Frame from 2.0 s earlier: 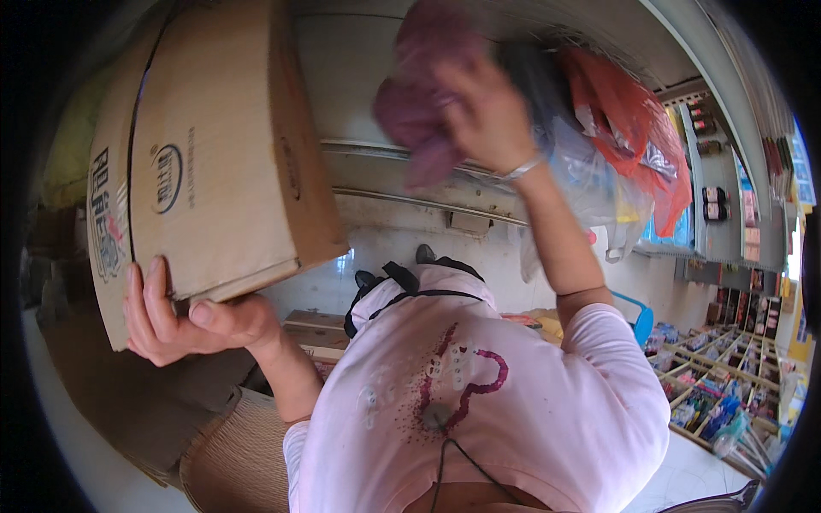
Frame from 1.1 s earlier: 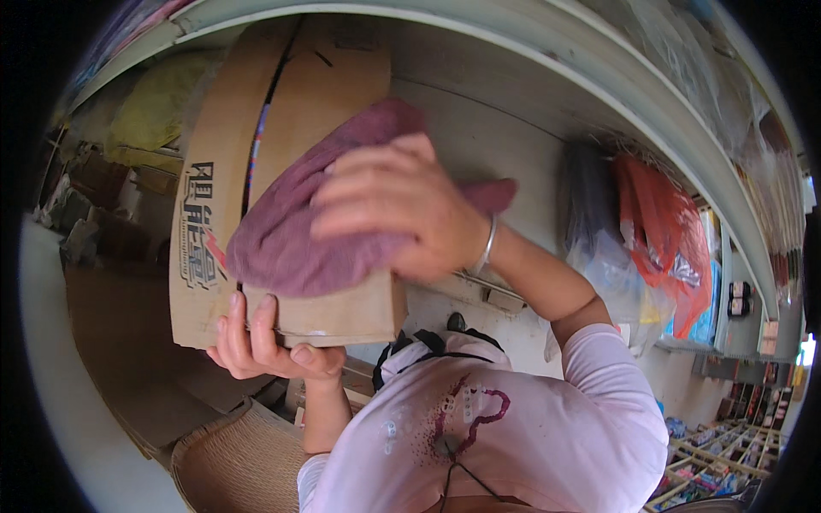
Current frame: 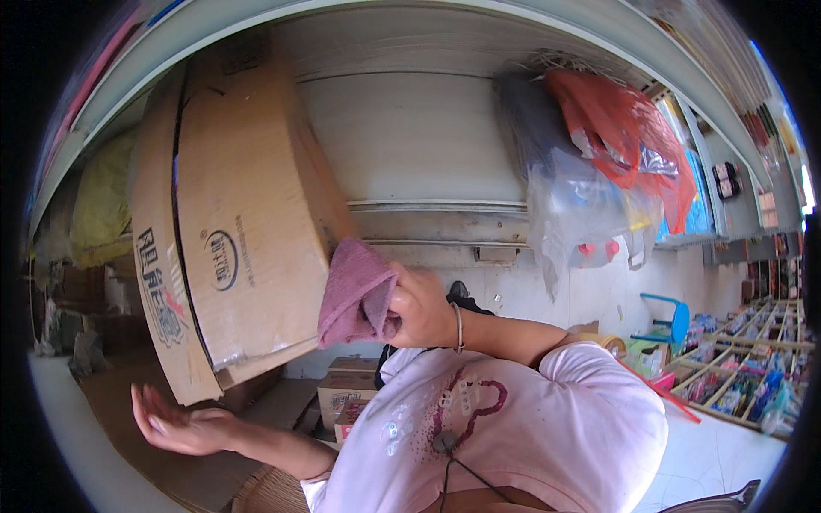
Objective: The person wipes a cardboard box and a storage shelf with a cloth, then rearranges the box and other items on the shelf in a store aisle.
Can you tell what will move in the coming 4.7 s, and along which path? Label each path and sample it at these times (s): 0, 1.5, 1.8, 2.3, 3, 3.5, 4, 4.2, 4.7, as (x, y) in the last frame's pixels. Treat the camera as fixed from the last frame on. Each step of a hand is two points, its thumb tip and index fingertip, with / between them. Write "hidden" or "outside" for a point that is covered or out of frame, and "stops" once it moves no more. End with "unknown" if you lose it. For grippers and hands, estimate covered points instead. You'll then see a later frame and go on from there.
purple cloth: (357, 292) (349, 264) (141, 278) (192, 190) (167, 228) (151, 243) (185, 210) (174, 215) (172, 203)
large printed cardboard box: (237, 218) (391, 104) (391, 104) (401, 112) (399, 105) (393, 109) (391, 116) (394, 117) (396, 121)
clear plastic bag with white hangers: hidden (173, 184) (173, 184) (173, 184) (173, 184) (173, 184) (126, 189) (109, 195) (109, 195)
left hand: (156, 408)/(141, 387) (389, 296)/(376, 245) (198, 266)/(200, 253) (261, 136)/(261, 122) (225, 235)/(234, 232) (227, 207)/(222, 186) (178, 187)/(176, 187) (229, 196)/(222, 186) (190, 166)/(169, 151)
right hand: (365, 329)/(363, 290) (392, 276)/(398, 243) (250, 187)/(251, 174) (239, 136)/(256, 100) (251, 123)/(259, 96) (246, 126)/(255, 98) stops

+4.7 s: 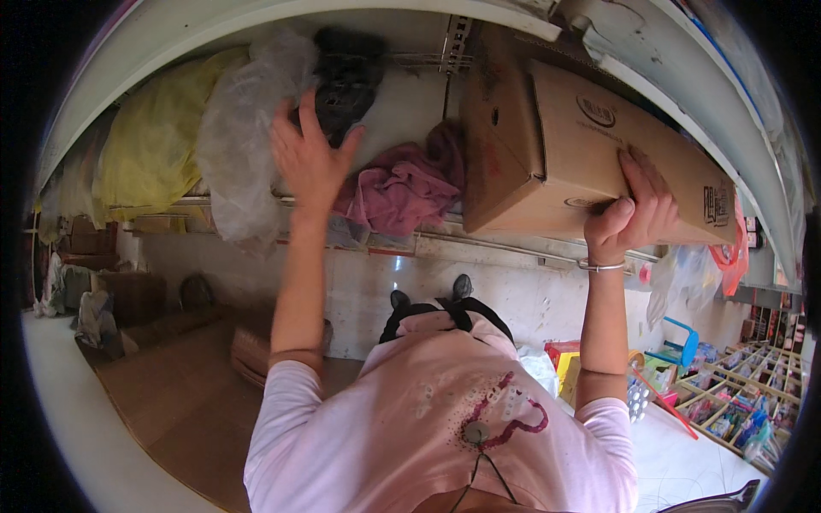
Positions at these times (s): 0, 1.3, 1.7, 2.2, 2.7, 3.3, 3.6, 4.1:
purple cloth: (404, 187) (404, 187) (404, 187) (413, 182) (355, 155) (382, 166) (338, 160) (366, 168)
black patterned packet: (340, 108) (180, 98) (197, 94) (197, 106) stops
left hand: (356, 126)/(331, 95) (163, 114)/(181, 97) (189, 109)/(159, 120) (414, 140)/(419, 123) (286, 66)/(286, 47) (374, 101)/(367, 73) (276, 59)/(252, 44) (390, 110)/(392, 82)

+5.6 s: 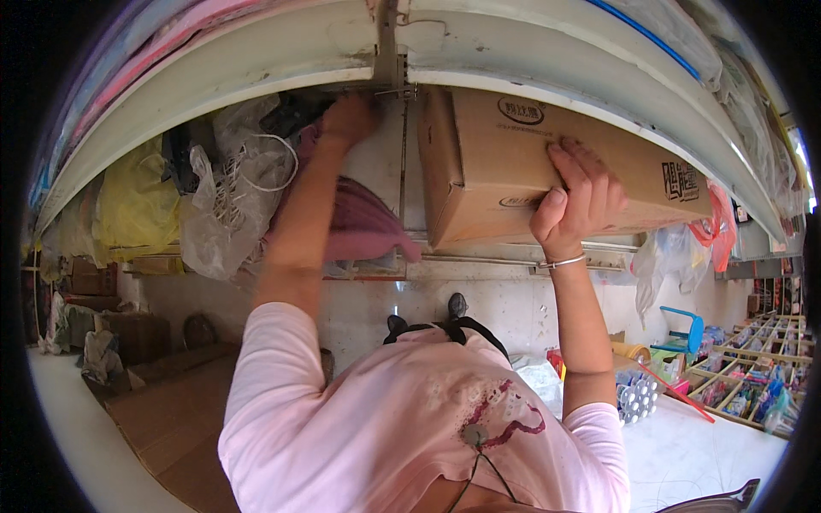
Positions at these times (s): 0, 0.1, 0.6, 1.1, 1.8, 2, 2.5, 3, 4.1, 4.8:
purple cloth: (353, 205) (350, 193) (352, 205) (372, 195) (345, 187) (356, 207) (307, 264) (344, 196) (341, 195) (362, 229)
large printed cardboard box: (545, 164) (547, 165) (543, 163) (538, 161) (536, 160) (527, 157) (530, 171) (536, 171) (544, 164) (540, 162)
left hand: (377, 109)/(373, 96) (364, 94)/(367, 86) (373, 89)/(362, 75) (391, 70)/(379, 59) (367, 112)/(379, 115) (396, 143)/(394, 124) (321, 228)/(316, 227) (359, 169)/(360, 150) (327, 113)/(315, 103) (385, 219)/(382, 210)

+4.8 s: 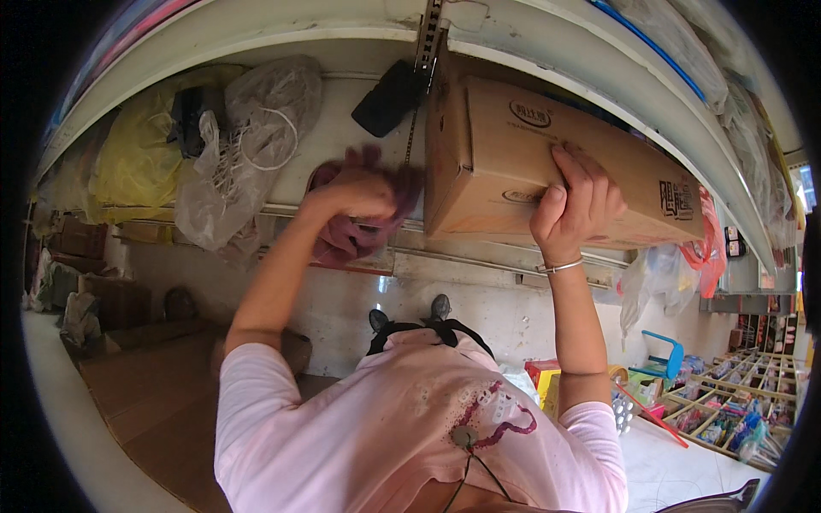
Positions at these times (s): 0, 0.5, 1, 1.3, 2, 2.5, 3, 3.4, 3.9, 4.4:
purple cloth: (359, 212) (314, 177) (309, 177) (335, 167) (347, 178) (339, 157) (344, 192) (302, 271) (295, 318) (326, 214)
flat black packet: (389, 99) (388, 95) (227, 95) (242, 99) stops
clear plastic bag with white hangers: (241, 154) (241, 154) (220, 171) (230, 168) stops
left hand: (382, 205)/(380, 198) (391, 125)/(347, 89) (256, 81)/(288, 85) (329, 91)/(329, 80) (385, 93)/(383, 80) (388, 107)/(398, 88) (388, 219)/(383, 223) (272, 226)/(273, 227) (250, 304)/(245, 283) (308, 196)/(282, 158)
right hand: (555, 176)/(556, 149) (562, 178)/(561, 145) (566, 177)/(564, 145) (566, 179)/(563, 145) (565, 186)/(564, 152) (565, 182)/(563, 148) (564, 174)/(563, 145) (442, 272)/(446, 255) (336, 278)/(333, 275) (373, 274)/(377, 221)

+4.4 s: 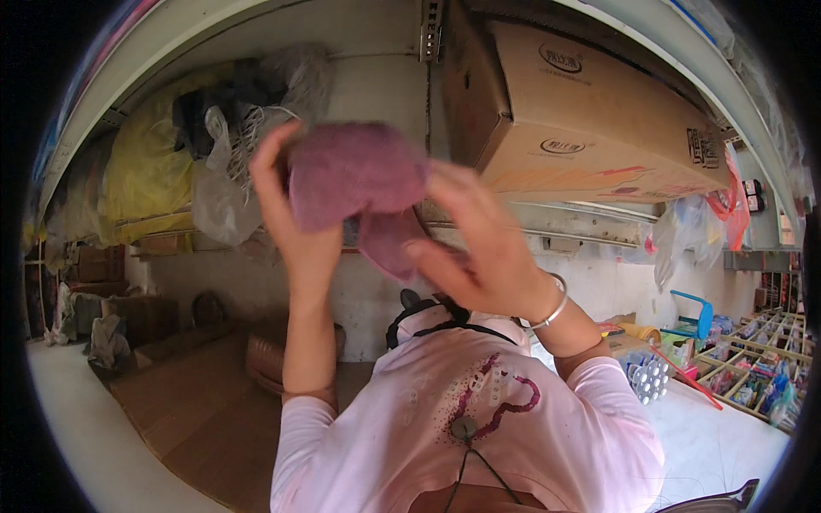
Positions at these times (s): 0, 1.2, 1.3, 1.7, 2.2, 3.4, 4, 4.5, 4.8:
purple cloth: (359, 182) (351, 166) (351, 169) (347, 144) (341, 134) (359, 145) (645, 203) (683, 178) (649, 189)
large printed cardboard box: (577, 115) (568, 138) (564, 141) (569, 124) (563, 118) (576, 127) (576, 127) (578, 140) (564, 133)
left hand: (336, 169)/(304, 133) (313, 77)/(304, 68) (306, 79)/(297, 72) (411, 87)/(409, 74) (420, 74)/(420, 62) (337, 120)/(356, 108) (525, 136)/(512, 87) (497, 45)/(495, 34) (461, 57)/(466, 39)
right hand: (417, 238)/(417, 181) (631, 137)/(617, 115) (627, 136)/(613, 114) (625, 132)/(610, 112) (616, 123)/(604, 104) (568, 167)/(598, 145) (629, 211)/(659, 188) (670, 172)/(710, 170) (632, 199)/(674, 193)

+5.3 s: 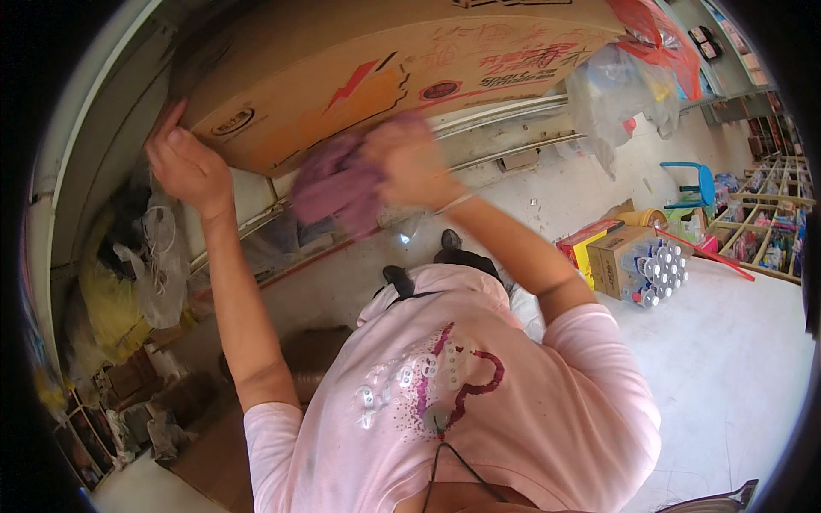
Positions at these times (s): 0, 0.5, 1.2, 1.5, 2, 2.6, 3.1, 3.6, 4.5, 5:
purple cloth: (349, 177) (494, 134) (578, 93) (571, 87) (366, 39) (531, 183) (447, 144) (322, 226) (428, 212) (450, 196)
large printed cardboard box: (378, 71) (390, 59) (393, 61) (387, 52) (392, 56) (370, 73) (366, 83) stops
left hand: (176, 128)/(184, 100) (173, 112)/(179, 94) (184, 97)/(173, 83) (161, 84)/(175, 74) (195, 147)/(216, 124) (227, 176)/(190, 143) (192, 182)/(192, 158) (270, 227)/(254, 206) (346, 213)/(336, 207) (406, 199)/(403, 179)
right hand: (384, 183)/(368, 156) (541, 131)/(539, 100) (606, 62)/(590, 55) (606, 61)/(600, 50) (221, 135)/(233, 102) (565, 178)/(562, 156) (451, 160)/(463, 132) (348, 198)/(333, 187) (499, 183)/(494, 167) (490, 176)/(476, 147)

